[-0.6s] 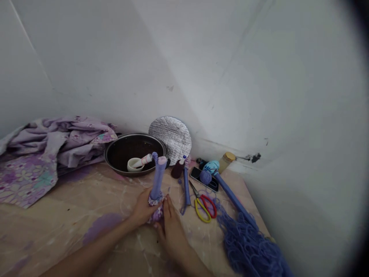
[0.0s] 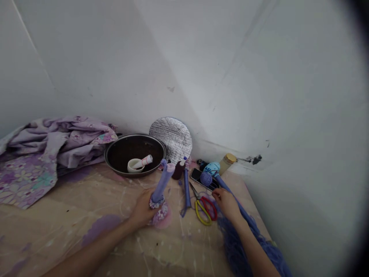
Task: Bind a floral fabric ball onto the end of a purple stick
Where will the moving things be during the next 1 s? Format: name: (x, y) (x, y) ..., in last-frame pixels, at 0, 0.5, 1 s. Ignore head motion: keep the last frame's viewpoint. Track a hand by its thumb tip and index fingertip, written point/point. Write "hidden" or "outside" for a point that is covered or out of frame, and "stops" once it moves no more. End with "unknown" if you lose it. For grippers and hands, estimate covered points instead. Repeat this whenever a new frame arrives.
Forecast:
scissors with red and yellow handles: (202, 205) (201, 206) (207, 212)
right hand: (214, 194)/(212, 197) (205, 206)/(208, 204) (209, 219)/(209, 223)

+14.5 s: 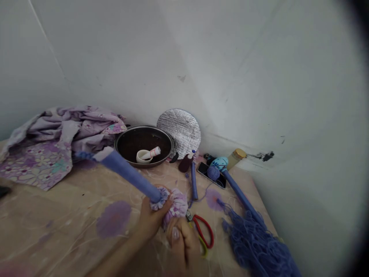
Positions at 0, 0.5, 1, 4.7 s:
left hand: (173, 197)/(171, 196) (171, 210)/(165, 208) (170, 209)/(165, 210) (180, 202)/(175, 200)

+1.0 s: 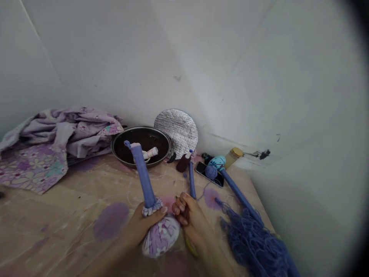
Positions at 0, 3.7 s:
left hand: (167, 209)/(163, 211) (177, 202)/(173, 201)
right hand: (182, 195)/(185, 205) (194, 196)/(175, 192)

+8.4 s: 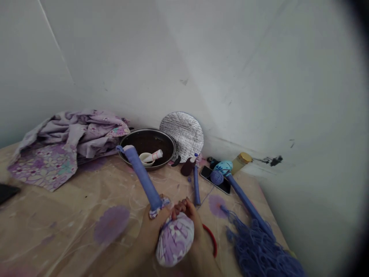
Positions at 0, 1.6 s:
purple stick with floral fabric ball: (155, 201) (157, 256)
right hand: (185, 198)/(182, 210) (184, 232)/(173, 207)

